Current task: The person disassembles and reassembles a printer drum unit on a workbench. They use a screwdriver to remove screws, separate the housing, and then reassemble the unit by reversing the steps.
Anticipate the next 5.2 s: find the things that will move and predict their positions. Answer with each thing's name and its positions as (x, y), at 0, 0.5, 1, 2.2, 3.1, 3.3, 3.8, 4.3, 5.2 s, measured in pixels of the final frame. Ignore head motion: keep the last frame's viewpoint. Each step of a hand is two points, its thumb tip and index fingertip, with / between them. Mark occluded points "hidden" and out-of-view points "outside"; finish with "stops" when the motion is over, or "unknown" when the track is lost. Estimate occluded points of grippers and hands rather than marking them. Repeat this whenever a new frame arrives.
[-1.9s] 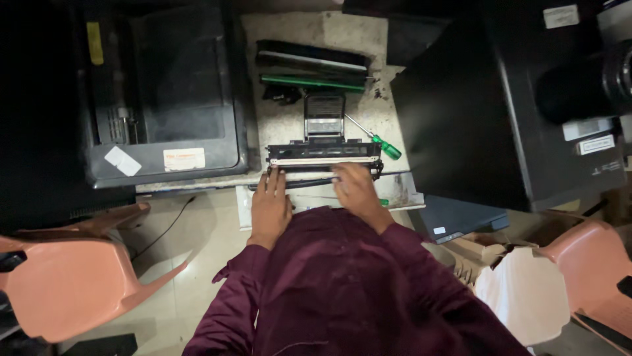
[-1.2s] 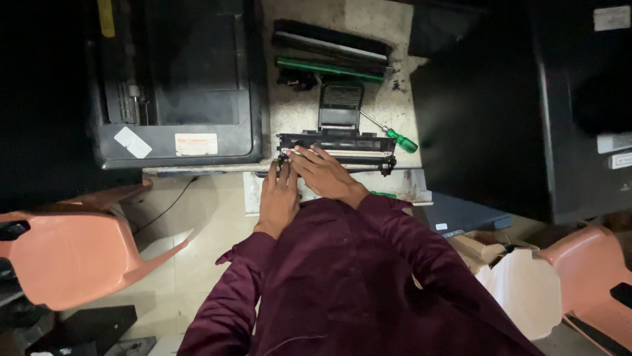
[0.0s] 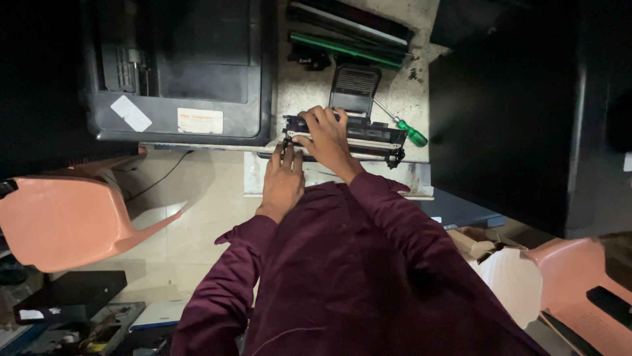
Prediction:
large green-handled screwdriver: (402, 125) (402, 125) (402, 125) (399, 127) (415, 133) (414, 133) (414, 131) (418, 140) (421, 129)
left hand: (300, 175)/(298, 151) (301, 175)/(298, 152) (303, 179)/(299, 154) (297, 179)/(296, 157) (303, 179)/(305, 153) (304, 179)/(309, 148) (303, 180)/(306, 148) (312, 169)/(309, 141) (317, 158)/(318, 140)
right hand: (293, 139)/(300, 114) (295, 140)/(301, 117) (297, 139)/(301, 122) (413, 145)/(414, 126) (414, 152)/(421, 145) (412, 153)/(418, 146) (413, 151)/(418, 144) (418, 159)/(424, 152) (418, 146)/(424, 143)

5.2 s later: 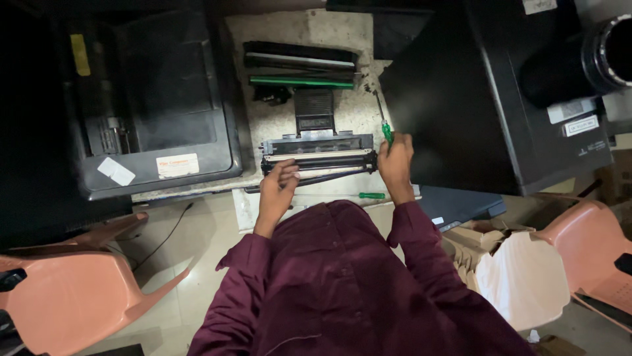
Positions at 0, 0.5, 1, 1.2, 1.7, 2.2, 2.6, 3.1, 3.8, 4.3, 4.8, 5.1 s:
large green-handled screwdriver: (385, 126) (386, 127) (381, 147) (368, 157) (380, 156) (357, 124) (363, 126) (378, 136) (363, 147) (353, 152) (354, 156) (354, 158)
left hand: (297, 176)/(293, 161) (297, 174)/(294, 159) (317, 122)/(315, 108) (318, 105)/(320, 95) (280, 148)/(284, 141) (284, 171)/(287, 163) (306, 129)/(303, 121) (324, 112)/(330, 105) (298, 134)/(297, 133) (290, 141)/(290, 137) stops
right hand: (386, 141)/(390, 137) (389, 144)/(392, 136) (384, 168)/(392, 154) (375, 178)/(381, 163) (390, 164)/(396, 157) (368, 129)/(374, 122) (376, 132)/(382, 127) (392, 145)/(398, 140) (380, 155)/(386, 149) (371, 159)/(375, 152) stops

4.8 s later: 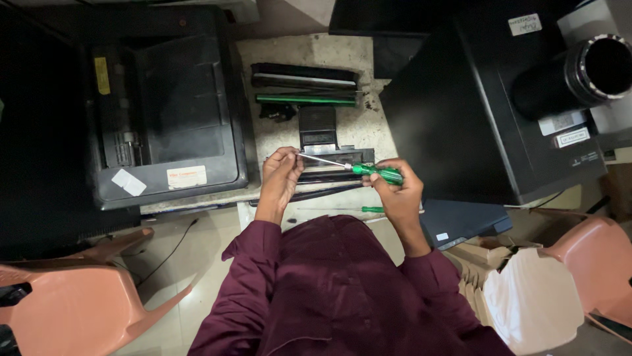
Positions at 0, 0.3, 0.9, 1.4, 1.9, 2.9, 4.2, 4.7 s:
large green-handled screwdriver: (355, 168) (356, 170) (362, 169) (380, 164) (428, 173) (411, 173) (393, 165) (392, 168)
left hand: (293, 153)/(296, 152) (291, 153)/(294, 152) (302, 158)/(304, 156) (338, 146)/(336, 143) (358, 175)/(356, 136) (357, 177)/(357, 147) stops
right hand: (374, 174)/(377, 168) (373, 175)/(377, 169) (381, 170)/(385, 163) (406, 168)/(402, 169) (447, 179)/(454, 177) (420, 173)/(430, 169) (393, 171)/(397, 158) (392, 179)/(396, 160)

